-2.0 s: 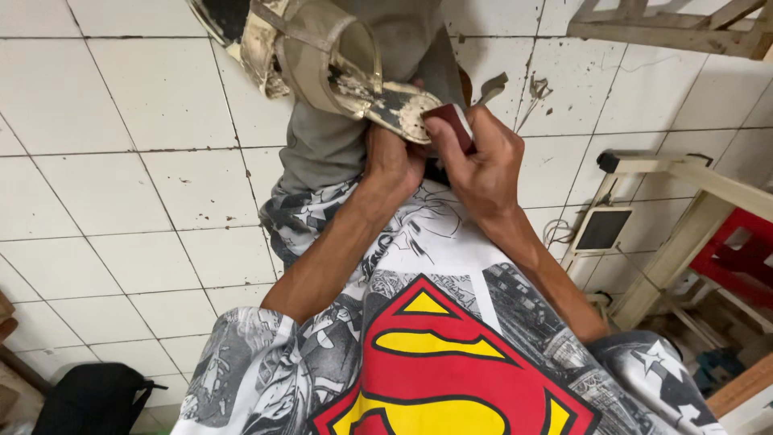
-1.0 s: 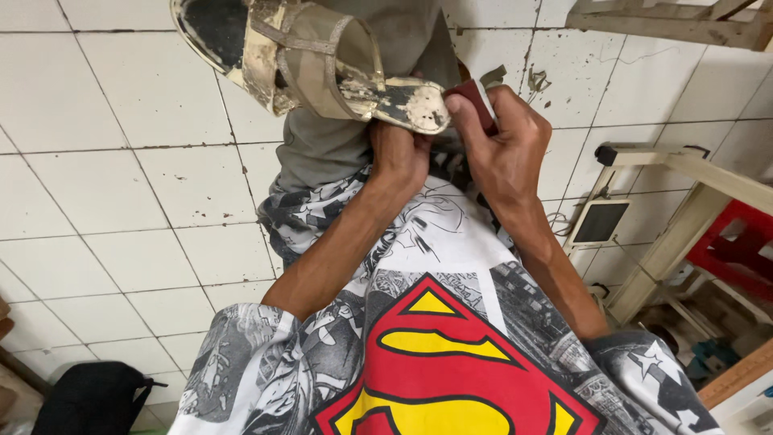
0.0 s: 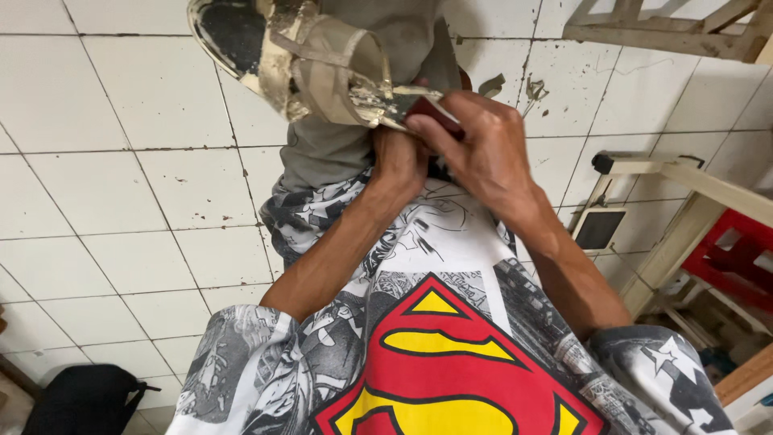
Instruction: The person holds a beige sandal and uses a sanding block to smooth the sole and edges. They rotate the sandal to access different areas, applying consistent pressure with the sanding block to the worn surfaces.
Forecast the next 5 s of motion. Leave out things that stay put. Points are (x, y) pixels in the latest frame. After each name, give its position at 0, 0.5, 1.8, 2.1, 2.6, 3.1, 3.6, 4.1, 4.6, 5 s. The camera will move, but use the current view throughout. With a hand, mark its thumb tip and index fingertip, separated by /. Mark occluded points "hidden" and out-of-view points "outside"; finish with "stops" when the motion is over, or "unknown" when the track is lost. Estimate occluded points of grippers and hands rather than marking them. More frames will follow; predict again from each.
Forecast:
worn beige sandal: (314, 65) (314, 62) (315, 46) (321, 51) (324, 51) (326, 49) (326, 50) (327, 49) (319, 47) (315, 52)
dark red sanding block: (435, 116) (445, 111) (440, 97) (445, 104) (422, 87) (416, 82) (437, 102) (427, 88) (458, 120) (463, 96)
left hand: (427, 103)/(423, 92) (427, 109)/(422, 103) (405, 111)/(404, 97) (400, 113)/(399, 96) (392, 109)/(392, 92) (392, 106)/(393, 90) (393, 106)/(395, 90) (393, 110)/(396, 94) (403, 107)/(407, 90) (418, 103)/(420, 90)
right hand: (407, 128)/(440, 138) (425, 127)/(459, 134) (425, 126)/(440, 120) (424, 136)/(447, 131) (404, 113)/(430, 107) (401, 111)/(426, 102) (409, 122)/(420, 108) (412, 118)/(433, 114) (433, 137)/(457, 138) (443, 121)/(469, 132)

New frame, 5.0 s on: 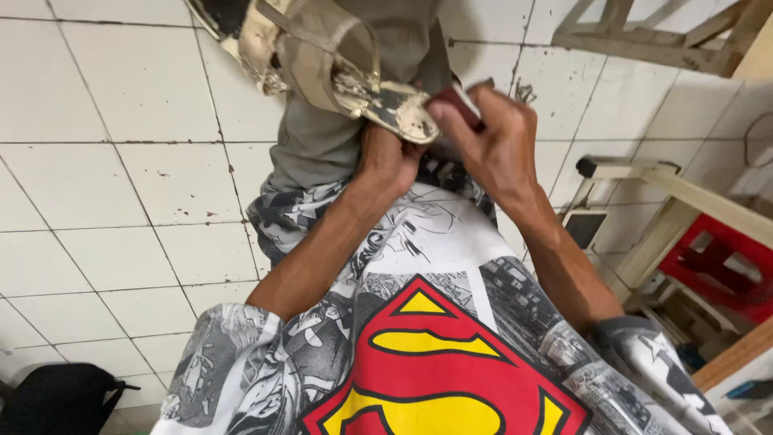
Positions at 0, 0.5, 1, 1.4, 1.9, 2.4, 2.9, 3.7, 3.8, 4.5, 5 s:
worn beige sandal: (309, 53) (308, 62) (313, 67) (310, 70) (319, 79) (317, 80) (321, 84) (314, 62) (323, 74) (312, 64) (313, 61)
dark red sanding block: (455, 106) (453, 127) (451, 122) (451, 119) (450, 117) (420, 123) (428, 125) (472, 115) (481, 107) (431, 123) (465, 116)
left hand: (411, 109)/(413, 96) (407, 103)/(414, 93) (436, 137)/(424, 120) (444, 140)/(431, 121) (449, 136)/(437, 117) (447, 129)/(436, 110) (439, 123)/(427, 104) (425, 115)/(414, 96) (425, 113)/(415, 93) (419, 109)/(416, 100) (422, 113)/(421, 104)
right hand: (435, 131)/(460, 142) (443, 127)/(459, 143) (438, 125)/(452, 145) (437, 119)/(448, 136) (428, 122)/(451, 136) (398, 130)/(427, 140) (412, 135)/(436, 141) (462, 118)/(479, 122) (460, 119)/(483, 132) (425, 120)/(455, 117) (454, 123)/(482, 131)

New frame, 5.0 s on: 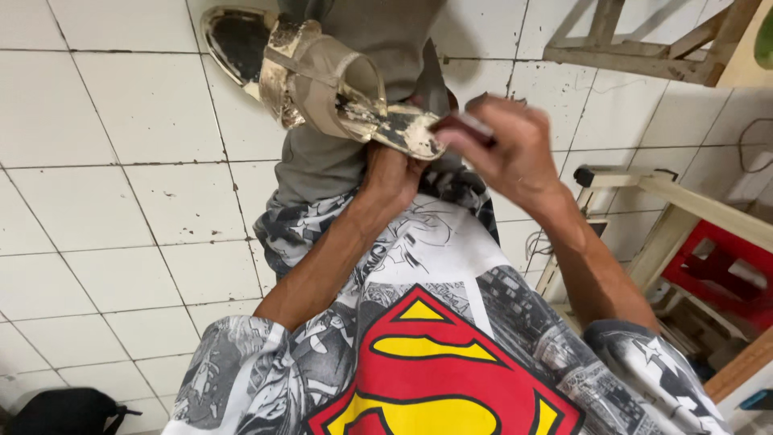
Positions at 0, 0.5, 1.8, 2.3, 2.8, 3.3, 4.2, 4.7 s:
worn beige sandal: (316, 82) (329, 80) (332, 83) (336, 81) (326, 77) (325, 75) (322, 65) (336, 81)
dark red sanding block: (463, 129) (381, 121) (373, 137) (371, 140) (360, 133) (337, 137) (324, 109) (356, 135)
left hand: (421, 128)/(420, 119) (416, 131)/(413, 118) (408, 138)/(403, 119) (412, 140)/(407, 118) (409, 142)/(405, 118) (410, 146)/(405, 120) (420, 156)/(418, 124) (425, 161)/(426, 125)
right hand: (452, 136)/(479, 143) (373, 133)/(404, 135) (364, 145)/(395, 146) (357, 146)/(393, 151) (354, 141)/(367, 132) (345, 140)/(360, 141) (353, 116)/(347, 115) (361, 140)/(367, 133)

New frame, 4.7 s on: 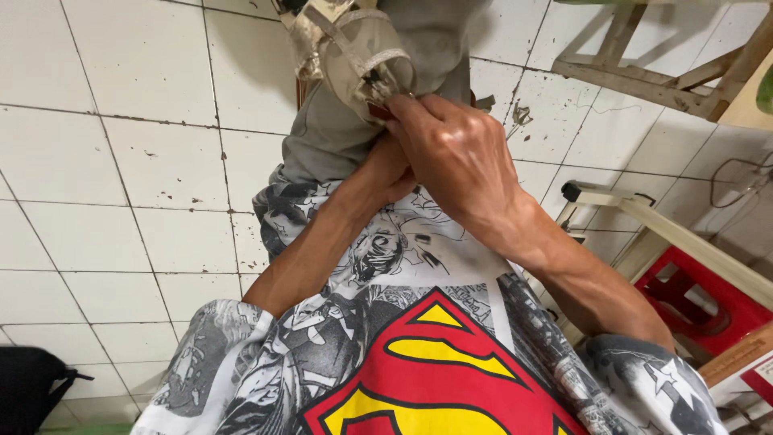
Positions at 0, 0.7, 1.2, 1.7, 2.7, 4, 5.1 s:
worn beige sandal: (355, 51) (352, 53) (353, 43) (349, 44) (358, 51) (359, 51) (396, 98)
dark red sanding block: (380, 111) (379, 114) (363, 94) (358, 93) (399, 125) hidden (488, 20)
left hand: (439, 149)/(442, 110) (440, 153)/(446, 111) (441, 159)/(451, 115) (439, 165)/(452, 119) (438, 164)/(453, 114) (451, 176)/(480, 122) (371, 177)/(377, 178)
right hand: (385, 117)/(392, 111) (380, 117)/(390, 120) (385, 100)/(389, 107) (380, 102)/(378, 105) (399, 126)/(405, 113) (402, 61)/(394, 77) (498, 9)/outside

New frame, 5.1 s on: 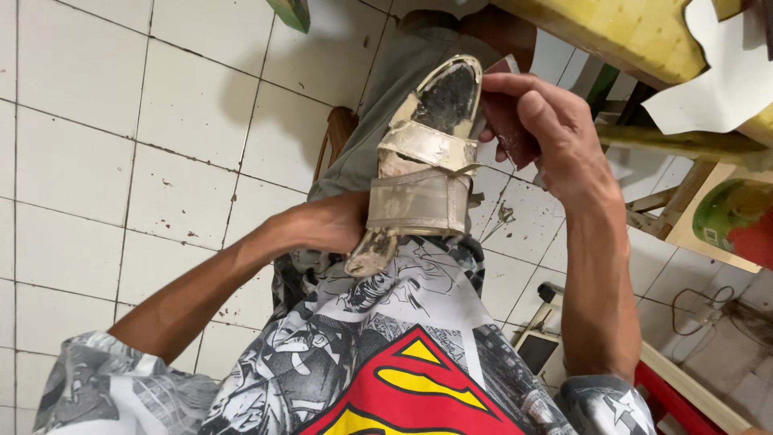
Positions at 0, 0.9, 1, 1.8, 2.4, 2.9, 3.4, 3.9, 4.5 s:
worn beige sandal: (423, 167) (401, 86) (388, 85) (392, 105) (285, 120) (329, 144) (395, 182) (397, 201) (409, 179)
dark red sanding block: (508, 118) (455, 163) (445, 168) (420, 225) (466, 212) (368, 241) (419, 206) (422, 200) (425, 195)
left hand: (389, 224)/(394, 226) (347, 187)/(338, 168) (402, 176)/(390, 143) (423, 150)/(409, 133) (317, 170)/(309, 147) (320, 203)/(339, 186) (378, 219)/(385, 229) (382, 229)/(380, 201) (419, 184)/(397, 146)
right hand: (519, 110)/(485, 92) (476, 120)/(460, 137) (468, 128)/(450, 143) (417, 192)/(417, 197) (453, 229)/(488, 189) (393, 261)/(359, 247) (443, 221)/(427, 211) (455, 231)/(426, 211) (449, 216)/(435, 194)

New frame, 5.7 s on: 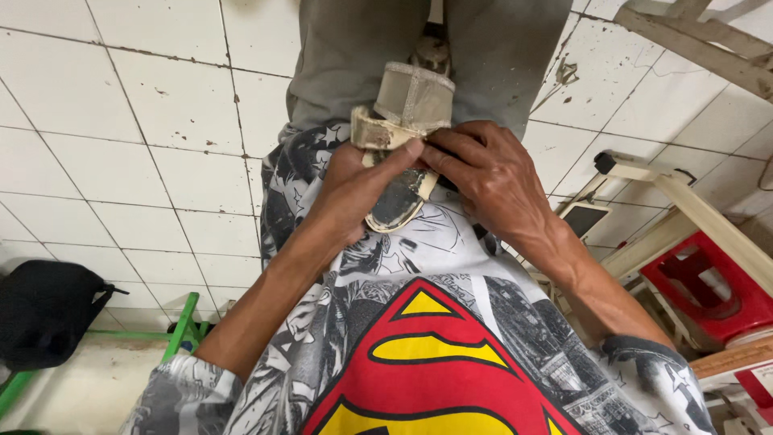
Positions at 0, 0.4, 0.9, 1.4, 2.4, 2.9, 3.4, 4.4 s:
worn beige sandal: (403, 135) (400, 135) (398, 134) (404, 135) (403, 131) (405, 134) (412, 128) (451, 39)
dark red sanding block: (425, 155) (432, 174) (435, 175) (436, 166) (438, 158) (434, 147) (444, 144) (476, 96)
left hand: (423, 147)/(419, 157) (414, 132)/(414, 136) (409, 136)/(405, 137) (412, 137)/(403, 135) (412, 134)/(402, 132) (408, 133)/(400, 127) (412, 135)/(405, 131) (437, 35)/(446, 30)
right hand: (442, 167)/(423, 160) (450, 189)/(428, 173) (450, 190)/(434, 175) (457, 180)/(435, 166) (459, 172)/(437, 164) (465, 155)/(437, 149) (479, 156)/(453, 153) (510, 104)/(484, 86)

